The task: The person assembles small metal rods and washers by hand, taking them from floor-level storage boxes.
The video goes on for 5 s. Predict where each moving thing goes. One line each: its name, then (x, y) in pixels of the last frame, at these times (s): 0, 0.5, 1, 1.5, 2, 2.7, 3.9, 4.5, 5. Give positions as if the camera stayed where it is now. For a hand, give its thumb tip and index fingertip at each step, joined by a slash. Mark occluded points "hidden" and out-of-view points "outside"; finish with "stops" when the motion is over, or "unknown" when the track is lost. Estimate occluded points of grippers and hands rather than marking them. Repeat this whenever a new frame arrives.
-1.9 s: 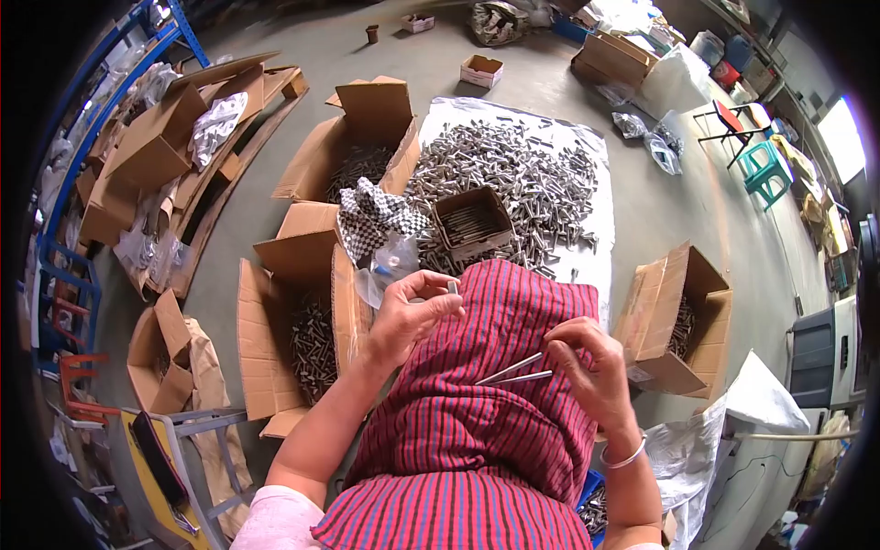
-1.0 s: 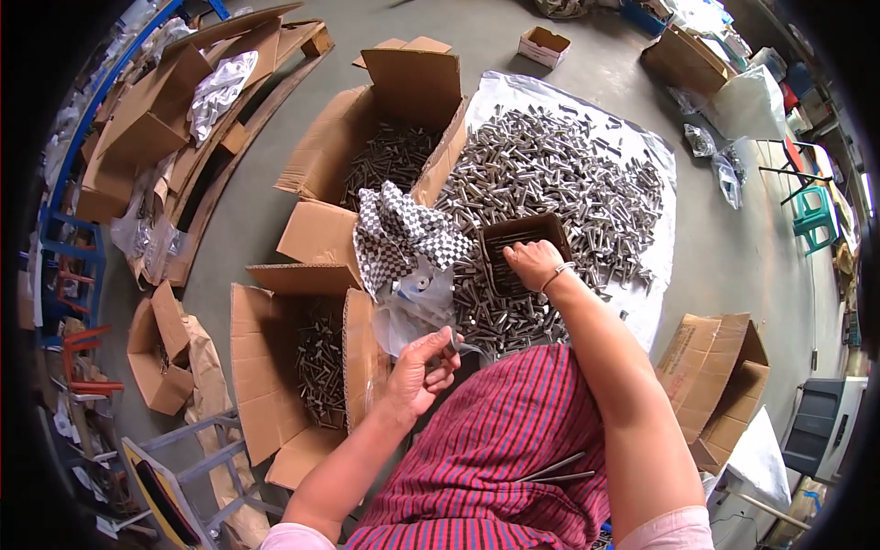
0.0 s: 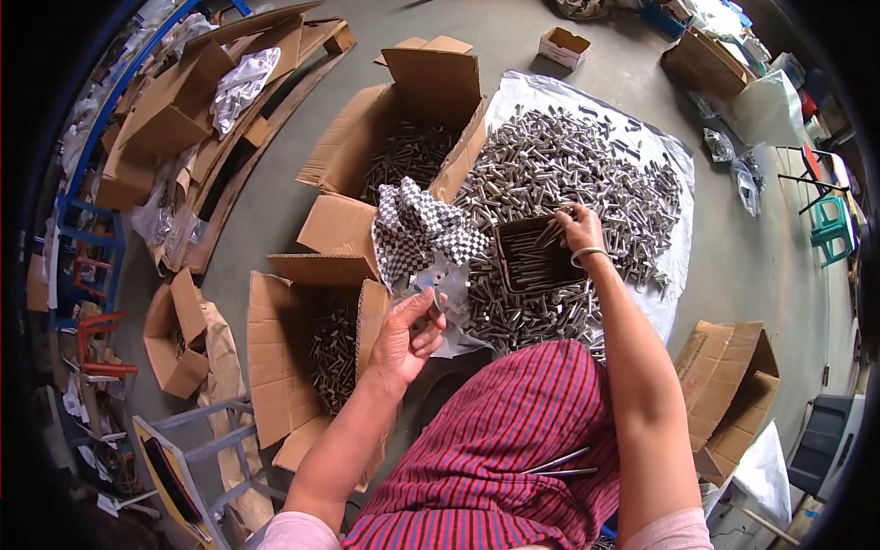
thick round metal washer: (437, 298) (441, 299) (474, 380) outside outside outside outside outside outside
thick round metal washer: hidden hidden (444, 406) outside outside outside outside outside outside
threaded metal rod: (550, 230) (568, 203) (617, 377) outside outside outside outside outside outside
small bunch of metal rods: (549, 235) (571, 211) (610, 413) outside outside outside outside outside outside
left hand: (421, 290)/(441, 300) (427, 286)/(448, 301) (454, 363)/(482, 377) outside outside outside/(536, 538) outside/(543, 548) outside/(549, 535) outside/(550, 543)
right hand: (555, 214)/(556, 214) (587, 187)/(580, 195) (643, 344)/(627, 358) outside outside outside outside outside outside

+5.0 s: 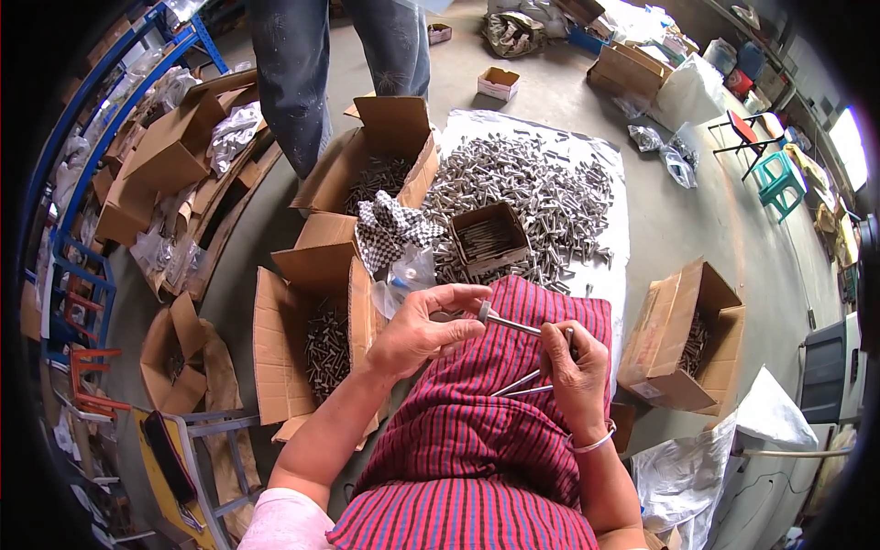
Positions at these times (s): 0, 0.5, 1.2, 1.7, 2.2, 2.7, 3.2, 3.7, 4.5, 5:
thick round metal washer: (484, 312) (475, 317) (469, 306) (464, 303) (457, 318) (457, 313) (456, 312) (411, 299) (460, 309) (464, 314)
threaded metal rod: (518, 326) (511, 324) (502, 312) (498, 307) (489, 322) (488, 317) (487, 314) (438, 301) (484, 309) (488, 314)
small bunch of metal rods: (568, 342) (563, 340) (558, 325) (551, 317) (543, 333) (541, 327) (537, 321) (486, 308) (532, 317) (535, 319)
left hand: (480, 313)/(488, 294) (471, 310)/(480, 297) (462, 320)/(476, 289) (449, 308)/(472, 284) (439, 304)/(460, 293) (442, 313)/(460, 286) (446, 302)/(462, 278) (397, 291)/(422, 275) (450, 308)/(468, 285) (446, 294)/(470, 277)
right hand: (544, 329)/(543, 346) (537, 326)/(540, 339) (532, 311)/(538, 325) (521, 305)/(529, 319) (511, 318)/(523, 331) (513, 311)/(520, 328) (509, 308)/(516, 322) (459, 296)/(470, 311) (502, 303)/(512, 317) (508, 303)/(513, 320)

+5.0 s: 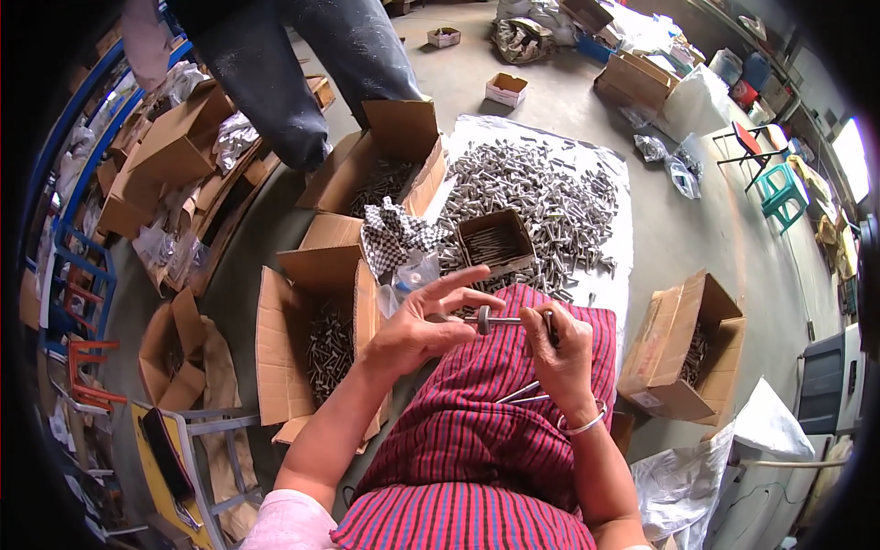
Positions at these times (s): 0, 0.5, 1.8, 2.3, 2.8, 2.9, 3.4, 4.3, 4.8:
thick round metal washer: (483, 320) (489, 316) (493, 322) (493, 322) (497, 323) stops
left hand: (466, 300)/(488, 283) (440, 276)/(481, 290) (488, 324)/(502, 297) (488, 324)/(495, 284) (498, 347)/(503, 275) (500, 346)/(504, 274) (492, 330)/(505, 289) (492, 334)/(496, 287) (480, 297)/(463, 271)

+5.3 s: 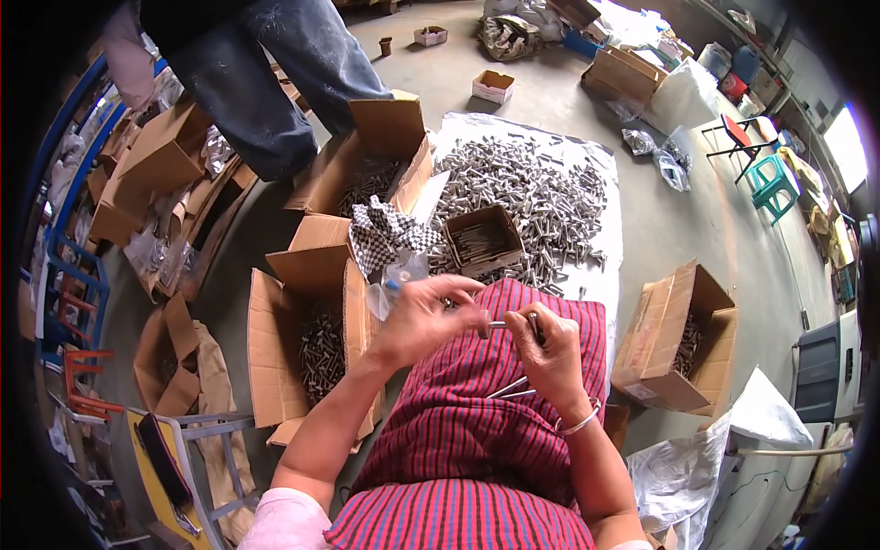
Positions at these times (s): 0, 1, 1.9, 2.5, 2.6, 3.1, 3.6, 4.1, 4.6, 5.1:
thick round metal washer: (484, 324) (508, 327) (512, 320) (510, 321) (511, 320) (511, 318) (507, 319) (509, 314) (509, 320) (503, 316)
threaded metal rod: (496, 324) (520, 326) (527, 322) stops
small bunch of metal rods: (536, 329) (561, 326) (570, 324) stops
left hand: (480, 315)/(474, 278) (492, 316)/(507, 296) (513, 335)/(507, 321) (512, 331)/(506, 295) (514, 331)/(506, 297) (513, 323)/(509, 310) (513, 330)/(508, 307) (510, 321)/(513, 307) (513, 325)/(513, 307) (506, 325)/(505, 299)
right hand: (509, 316)/(517, 331) (542, 312)/(540, 337) (547, 310)/(546, 335) stops

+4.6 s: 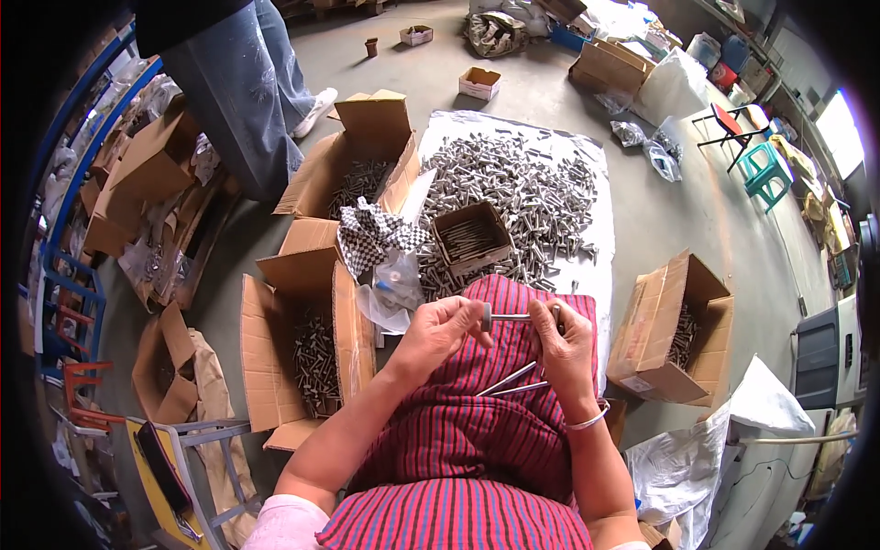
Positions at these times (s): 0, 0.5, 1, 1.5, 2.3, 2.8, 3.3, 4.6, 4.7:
thick round metal washer: (485, 316) (479, 312) (474, 311) (497, 319) (509, 327) (493, 326) stops
threaded metal rod: (512, 316) (507, 313) (503, 314) (517, 320) (542, 331) (526, 328) stops
small bunch of metal rods: (557, 318) (552, 315) (548, 315) (564, 323) (589, 336) (575, 333) (576, 332) stops
left hand: (489, 321)/(489, 302) (481, 322)/(481, 294) (488, 321)/(489, 290) (501, 326)/(502, 307) (502, 334)/(510, 321) (494, 322)/(505, 315) (493, 318)/(504, 319) (485, 301)/(506, 319) (489, 302)/(509, 320)

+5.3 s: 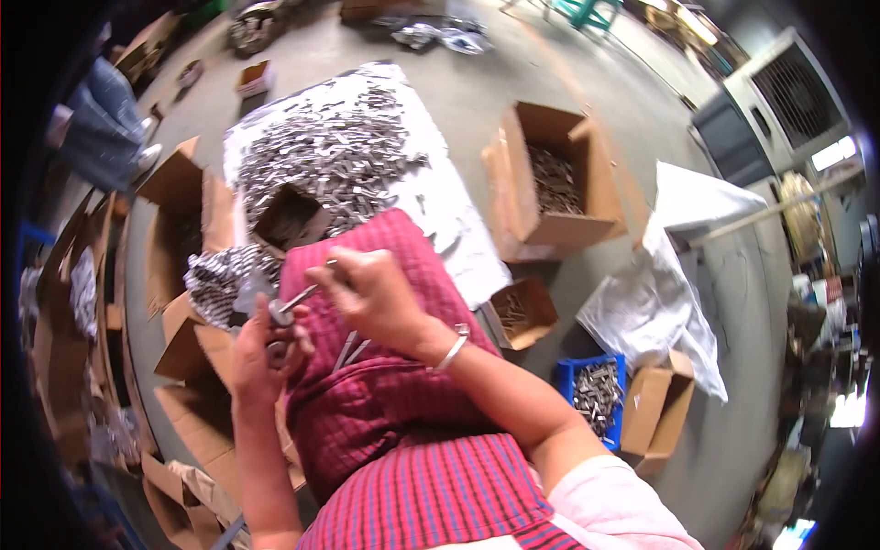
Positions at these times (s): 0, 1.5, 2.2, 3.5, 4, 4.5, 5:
thick round metal washer: (280, 313) (214, 362) (215, 372) (220, 369) (209, 352) (205, 359) (187, 351)
thick round metal washer: (276, 352) (212, 395) hidden hidden (222, 389) (213, 397) (195, 398)
threaded metal rod: (304, 294) (234, 350) (242, 364) (236, 359) (225, 381) (220, 389) (227, 381)
small bunch of metal rods: (337, 271) (268, 330) (263, 332) (259, 331) (258, 366) (248, 382) (262, 364)
left hand: (263, 301)/(295, 298) (201, 352)/(226, 353) (207, 364)/(220, 354) (209, 364)/(223, 353) (189, 347)/(208, 339) (182, 353)/(203, 341) (164, 346)/(186, 332)
right hand: (315, 272)/(340, 284) (246, 350)/(264, 347) (242, 349)/(251, 347) (240, 343)/(241, 333) (238, 373)/(232, 365) (232, 385)/(227, 379) (237, 366)/(244, 372)

